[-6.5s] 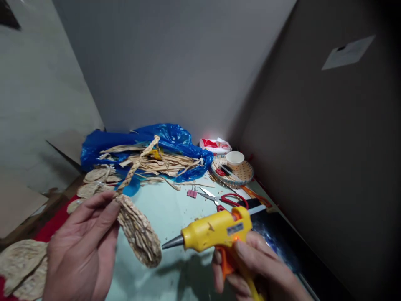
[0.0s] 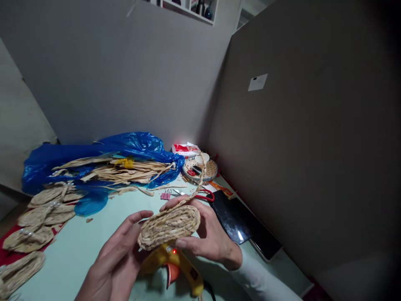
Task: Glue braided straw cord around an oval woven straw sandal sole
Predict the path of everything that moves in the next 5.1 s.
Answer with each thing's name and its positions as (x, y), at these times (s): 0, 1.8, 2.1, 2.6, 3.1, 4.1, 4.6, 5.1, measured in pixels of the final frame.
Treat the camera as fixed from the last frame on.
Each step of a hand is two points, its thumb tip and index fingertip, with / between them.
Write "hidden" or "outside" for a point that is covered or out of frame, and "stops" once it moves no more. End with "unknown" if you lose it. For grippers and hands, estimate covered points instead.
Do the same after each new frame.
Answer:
oval woven straw sole with braided cord tail: (169, 227) (169, 241) (171, 244) (172, 240) (175, 232) (171, 225) (179, 217) (171, 225)
left hand: (146, 219)/(149, 210) (144, 241)/(149, 236) (143, 253)/(151, 245) unknown
right hand: (170, 255)/(167, 211) (164, 251)/(167, 243) (165, 251)/(171, 247) (164, 246)/(176, 247) (171, 234)/(174, 231) (158, 250)/(164, 241) (167, 237)/(170, 224) (164, 250)/(169, 237)

